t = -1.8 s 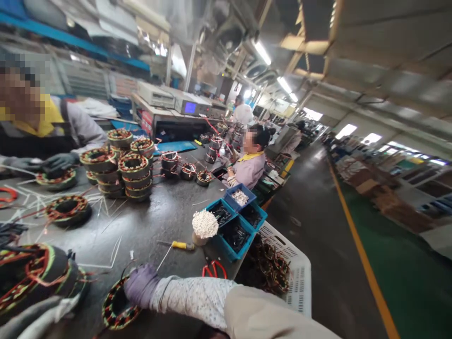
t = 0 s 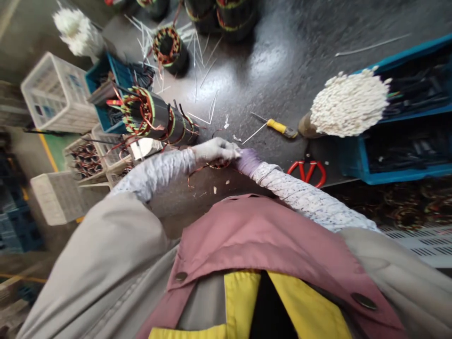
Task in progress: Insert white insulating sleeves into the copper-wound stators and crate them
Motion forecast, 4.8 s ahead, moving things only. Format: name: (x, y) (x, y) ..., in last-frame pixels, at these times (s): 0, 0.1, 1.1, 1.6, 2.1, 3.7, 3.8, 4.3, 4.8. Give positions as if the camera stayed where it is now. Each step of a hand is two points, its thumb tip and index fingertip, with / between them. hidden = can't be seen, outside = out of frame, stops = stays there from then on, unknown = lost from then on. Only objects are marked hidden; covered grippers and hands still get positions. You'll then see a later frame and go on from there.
copper-wound stator with green trim: (219, 158) (219, 155) hidden hidden (222, 156) (121, 72) (121, 72) (121, 72) hidden
small white sleeve scraps: hidden hidden hidden hidden hidden (231, 153) (231, 153) (231, 153) (212, 197)
left hand: (218, 145)/(222, 154) (222, 159)/(221, 160) unknown

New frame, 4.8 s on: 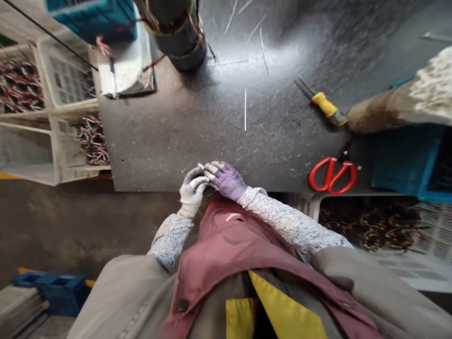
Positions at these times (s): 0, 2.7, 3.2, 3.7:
right hand: (210, 183)/(204, 173) outside outside outside

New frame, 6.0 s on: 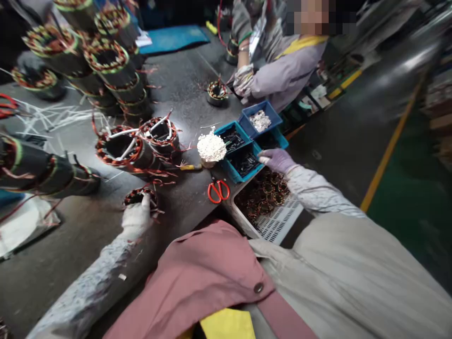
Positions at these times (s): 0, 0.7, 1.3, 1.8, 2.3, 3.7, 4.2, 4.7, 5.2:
copper-wound stator with white sleeves: (140, 202) (166, 214) (169, 213) (172, 211) (166, 215) (165, 213) (165, 215) (135, 232) (87, 248)
stack of white-sleeved stators: (127, 153) (127, 153) (127, 153) (127, 153) (127, 153) (127, 153) (127, 153) (127, 153) (139, 160)
left hand: (154, 212)/(146, 195) (177, 224)/(169, 207) (164, 212)/(158, 196) (165, 212)/(158, 195) (146, 200)/(146, 191) (163, 228)/(161, 226) (159, 216)/(166, 218) (147, 250)/(149, 246) (121, 155)/(124, 157)
right hand: (261, 158)/(257, 155) (249, 154)/(248, 154) (187, 201)/(193, 201) (189, 207)/(186, 209) (167, 210)/(164, 204) (177, 220)/(172, 212) (175, 219)/(169, 210) (142, 213)/(140, 212) (153, 205)/(152, 206)

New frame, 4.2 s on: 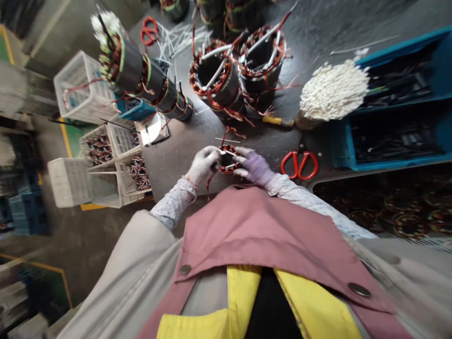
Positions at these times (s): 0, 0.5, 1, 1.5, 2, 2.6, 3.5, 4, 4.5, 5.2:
copper-wound stator with white sleeves: (226, 159) (202, 161) (173, 154) stops
stack of white-sleeved stators: (215, 77) (215, 77) (220, 92) (211, 142) (217, 143) (224, 142) (226, 142) (228, 142) (226, 143) (215, 145)
left hand: (222, 158)/(226, 162) (206, 178)/(208, 176) (206, 81)/(209, 84) (211, 142)/(209, 142) (224, 145)/(223, 147) (233, 145)/(239, 142) (236, 151)/(241, 147) (237, 151)/(241, 147) (232, 151)/(238, 148) (216, 148)/(217, 149)
right hand: (233, 167)/(232, 157) (211, 149)/(210, 147) (220, 146)/(220, 146) (355, 150)/(344, 146) (398, 122)/(374, 123) (251, 132)/(256, 132) (254, 143)/(255, 155) (238, 148)/(252, 157) (238, 148)/(241, 154) (349, 136)/(351, 135)

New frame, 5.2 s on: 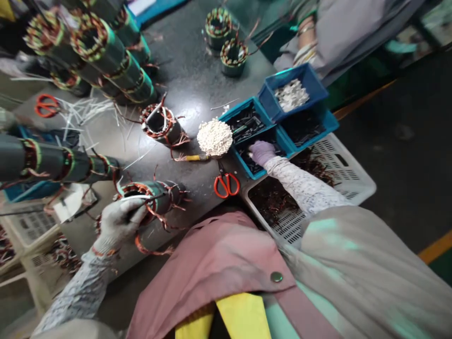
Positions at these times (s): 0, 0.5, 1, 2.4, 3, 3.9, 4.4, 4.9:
left hand: (147, 202)/(150, 203) (154, 202)/(158, 200) (158, 201)/(163, 198) (159, 204)/(165, 199) (149, 210)/(153, 208) (149, 203)/(153, 200) (153, 205)/(156, 201) (153, 207)/(155, 204)
right hand: (251, 153)/(253, 151) (266, 145)/(267, 142) (181, 184)/(192, 185) (185, 191)/(190, 195) (172, 194)/(174, 200) (248, 157)/(249, 159) (188, 189)/(189, 189) (195, 192)/(194, 191)

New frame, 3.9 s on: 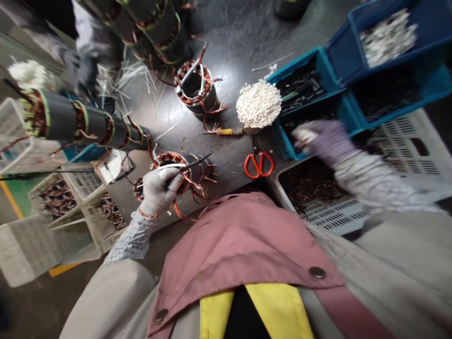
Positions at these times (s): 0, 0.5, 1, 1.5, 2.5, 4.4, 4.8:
stack of white-sleeved stators: (177, 173) (175, 172) (176, 174) (179, 174) (189, 170) (184, 175) (184, 178)
left hand: (180, 175)/(183, 173) (184, 178)/(186, 174) (184, 179)/(186, 177) (182, 183)/(186, 180) (175, 160)/(176, 162) (194, 191)/(193, 178) (176, 184)/(183, 180)
right hand: (288, 133)/(290, 136) (214, 166)/(215, 166) (221, 170)/(219, 169) (213, 174)/(219, 180) (203, 183)/(190, 160) (179, 153)/(171, 151) (196, 134)/(194, 135)

